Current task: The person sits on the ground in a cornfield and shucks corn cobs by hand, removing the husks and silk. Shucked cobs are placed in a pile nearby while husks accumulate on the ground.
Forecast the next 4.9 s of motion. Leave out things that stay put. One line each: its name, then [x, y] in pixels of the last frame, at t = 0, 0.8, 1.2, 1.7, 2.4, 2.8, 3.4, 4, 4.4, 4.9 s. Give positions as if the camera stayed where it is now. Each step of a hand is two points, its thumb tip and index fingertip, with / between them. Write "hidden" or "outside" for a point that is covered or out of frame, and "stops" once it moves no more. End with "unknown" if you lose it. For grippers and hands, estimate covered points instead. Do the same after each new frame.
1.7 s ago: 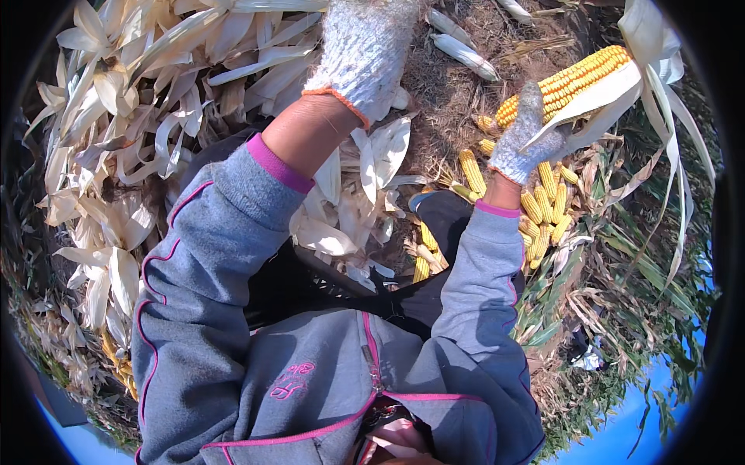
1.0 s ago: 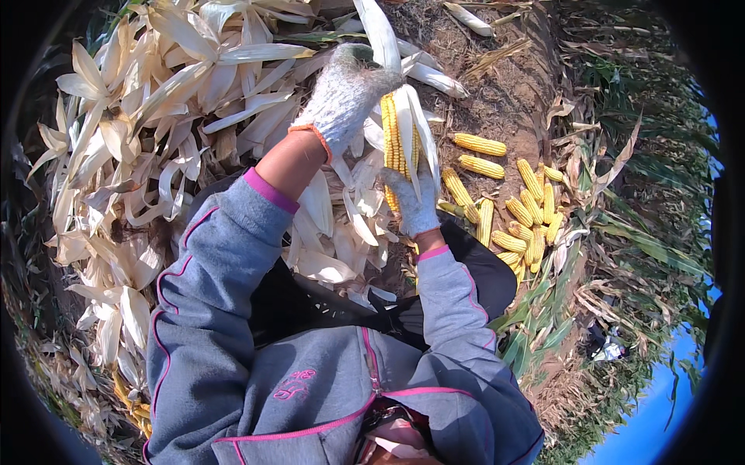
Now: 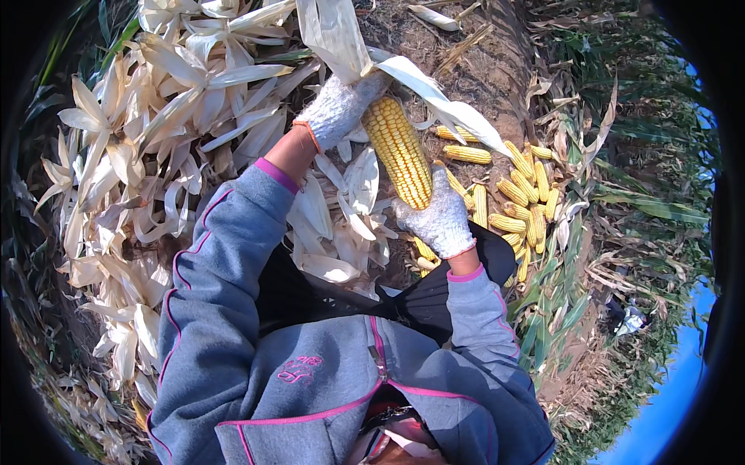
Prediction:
yellow corn cob: [399, 151] [367, 155] [487, 170] hidden hidden hidden hidden hidden hidden hidden
large corn cob with white husk: [408, 77] [408, 77] [408, 77] [408, 77] [408, 77] [408, 77] [392, 89] [388, 76] [381, 77] [413, 116]
pale corn husk bunch: [347, 52] [358, 98] [358, 98] [358, 98] [414, 22] outside outside hidden hidden hidden
left hand: [380, 81]/[386, 81] [313, 33]/[312, 44] [129, 49]/[160, 22] [361, 64]/[372, 63] [382, 173]/[383, 159] [381, 173]/[384, 156] [370, 178]/[369, 162] [406, 89]/[390, 79] [394, 69]/[385, 65] [437, 116]/[429, 99]
right hand: [397, 203]/[427, 175] [377, 177]/[351, 168] [489, 172]/[479, 167] [382, 129]/[391, 114] [437, 39]/[434, 37] [362, 53]/[365, 42] [398, 115]/[409, 112] [403, 152]/[402, 139] [405, 145]/[406, 138] [512, 105]/[502, 105]

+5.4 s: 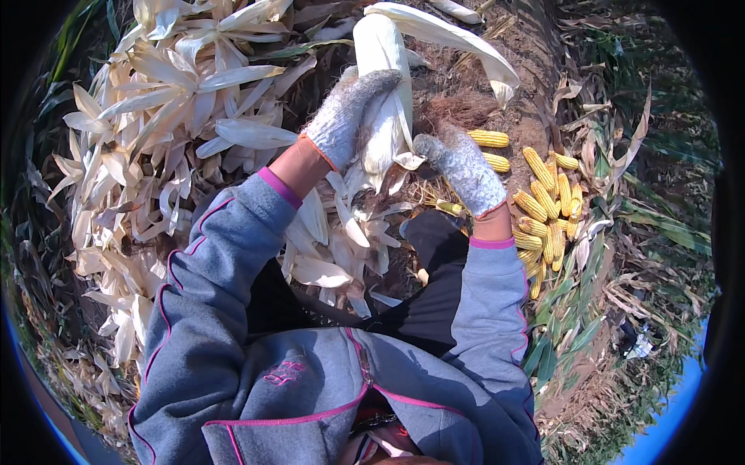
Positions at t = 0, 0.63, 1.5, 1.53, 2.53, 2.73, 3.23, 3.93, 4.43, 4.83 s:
large corn cob with white husk: [384, 95] [416, 143] [368, 101] [368, 98] [418, 123] [430, 162] [417, 161] [399, 143] [395, 186] [399, 176]
white corn husk leaves: hidden hidden hidden hidden hidden hidden [470, 51] [417, 52] [479, 94] [499, 95]
left hand: [392, 78]/[399, 77] [432, 146]/[439, 117] [371, 69]/[378, 74] [369, 67]/[376, 71] [441, 133]/[424, 87] [441, 193]/[435, 112] [419, 167]/[421, 138] [404, 121]/[414, 111] [417, 179]/[412, 172] [420, 190]/[411, 152]
right hand: [418, 142]/[418, 131] [491, 115]/[488, 102] [401, 164]/[416, 146] [395, 168]/[412, 151] [494, 115]/[476, 108] [541, 121]/[532, 123] [547, 116]/[536, 100] [453, 127]/[464, 120] [547, 119]/[564, 122] [462, 125]/[469, 109]

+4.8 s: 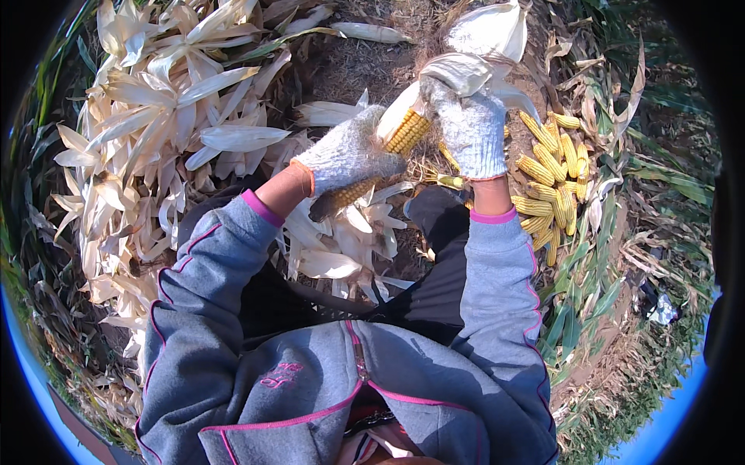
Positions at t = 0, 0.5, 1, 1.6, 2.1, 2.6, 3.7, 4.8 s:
large corn cob with white husk: [378, 157] [365, 84] [345, 95] [351, 117] [404, 130] [368, 80] [331, 126] [350, 150]
white corn husk leaves: [477, 56] [392, 14] [314, 27] [388, 36] [484, 96] [451, 36] [278, 38] [371, 84]
left hand: [407, 168]/[394, 130] [363, 76]/[380, 72] [318, 48]/[355, 48] [343, 63]/[364, 54] [397, 167]/[397, 114] [384, 101]/[360, 60] [290, 42]/[298, 46] [276, 39]/[280, 34]
right hand: [444, 93]/[449, 76] [436, 83]/[441, 67] [358, 128]/[387, 84] [420, 96]/[414, 77] [577, 103]/[569, 90] [484, 126]/[471, 102] [339, 181]/[359, 134] [346, 156]/[344, 162]

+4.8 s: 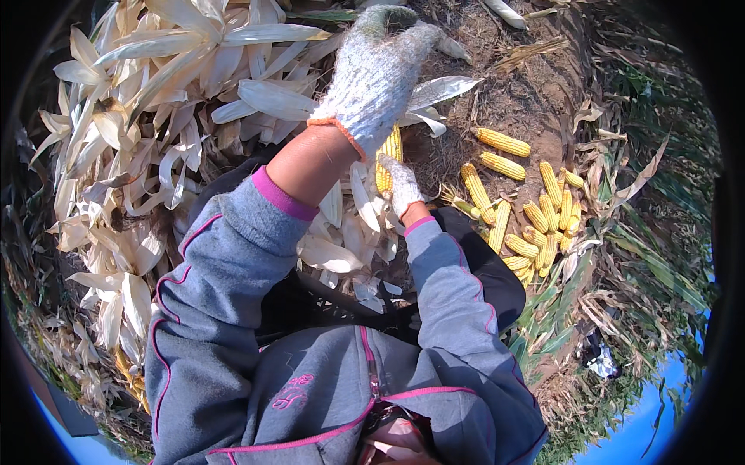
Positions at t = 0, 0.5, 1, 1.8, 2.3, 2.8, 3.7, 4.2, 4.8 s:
large corn cob with white husk: [389, 151] [419, 143] [462, 127] [435, 145] [461, 139] [446, 102] [415, 132] [461, 120] [419, 131]
white corn husk leaves: [433, 95] [514, 62] [547, 76] [534, 50] [520, 54] [500, 45] [501, 36] [499, 85] [643, 88]
cream husk leaves with stem: hidden hidden hidden hidden hidden hidden outside [479, 219] outside
left hand: [435, 38]/[426, 28] [484, 145]/[459, 121] [476, 182]/[479, 121] [493, 136]/[485, 111] [477, 118]/[469, 103] [400, 79]/[422, 52] [479, 135]/[460, 94] [480, 171]/[480, 107] [456, 66]/[464, 97]
right hand: [383, 157]/[378, 160] [425, 217]/[427, 198] [529, 155]/[557, 123] [560, 238]/[561, 223] [449, 179]/[451, 164] [407, 127]/[450, 121] [461, 181]/[472, 157] [525, 129]/[539, 111] [650, 179]/[639, 148]

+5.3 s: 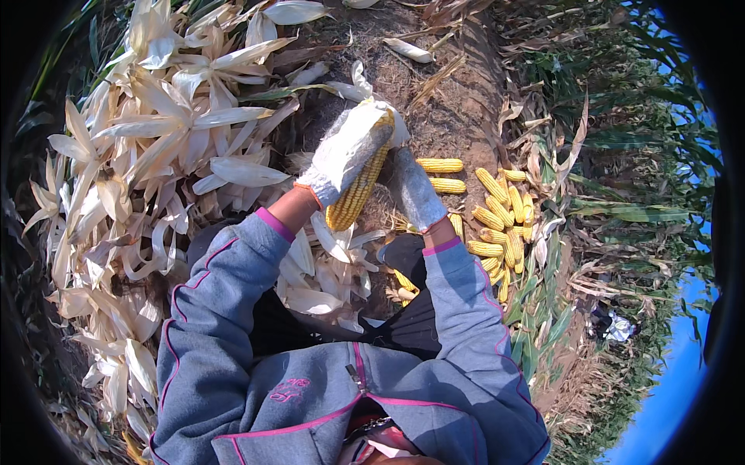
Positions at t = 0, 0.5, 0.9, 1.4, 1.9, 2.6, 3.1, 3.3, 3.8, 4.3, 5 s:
large corn cob with white husk: [361, 174] [351, 203] [378, 204] [385, 215] [339, 247] [335, 170] [515, 205] stops
corn ear in speckled beige husk: hidden [357, 94] [357, 94] [357, 94] [357, 94] [357, 94] [357, 94] [357, 94] [357, 94] [345, 97] [370, 214]
cream husk leaves with stem: [370, 114] [411, 96] [471, 120] [459, 116] [347, 136] [324, 234] [324, 234] [324, 234] [324, 234] [324, 234] hidden
left hand: [382, 133]/[379, 122] [404, 180]/[407, 159] [414, 181]/[416, 163] [397, 163]/[405, 167] [382, 186]/[390, 201] [354, 131]/[356, 132] [380, 213]/[389, 192] [358, 246]/[362, 227] [351, 213]/[353, 195] [349, 213]/[347, 195] [352, 254]/[351, 233]
right hand: [398, 148]/[379, 139] [388, 145]/[398, 121] [451, 125]/[444, 120] [414, 139]/[407, 138] [359, 164]/[374, 168] [366, 186]/[353, 185] [452, 145]/[445, 142] [382, 133]/[384, 128] [375, 114]/[384, 97] [353, 127]/[366, 113] [369, 231]/[373, 238]

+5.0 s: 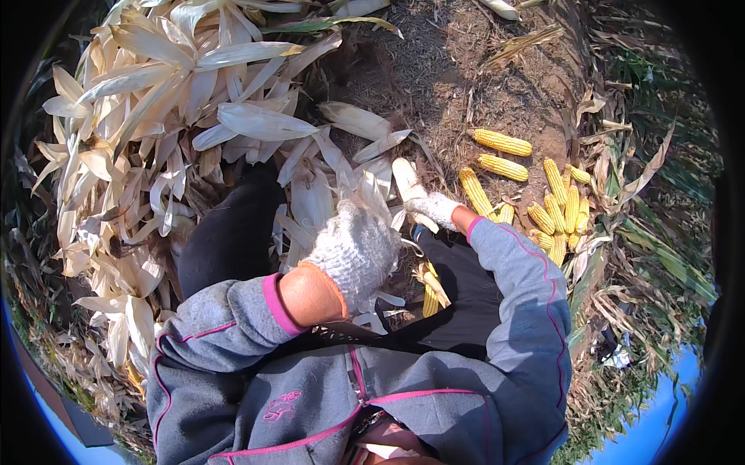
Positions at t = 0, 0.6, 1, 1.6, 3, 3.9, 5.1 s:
corn ear in speckled beige husk: [412, 192] [417, 222] [394, 314] [404, 341] [396, 247] [476, 148] [445, 126]
left hand: [375, 260]/[379, 231] [411, 169]/[395, 124] [416, 263]/[407, 209] [426, 298]/[409, 242] [391, 123]/[396, 66] [358, 29]/[384, 45] [425, 53]/[438, 59]
right hand: [407, 208]/[410, 215] [391, 272]/[415, 234] [455, 255]/[459, 229] [470, 253]/[457, 235] [461, 283]/[474, 259] [535, 135]/[526, 120] [541, 156]/[540, 138]

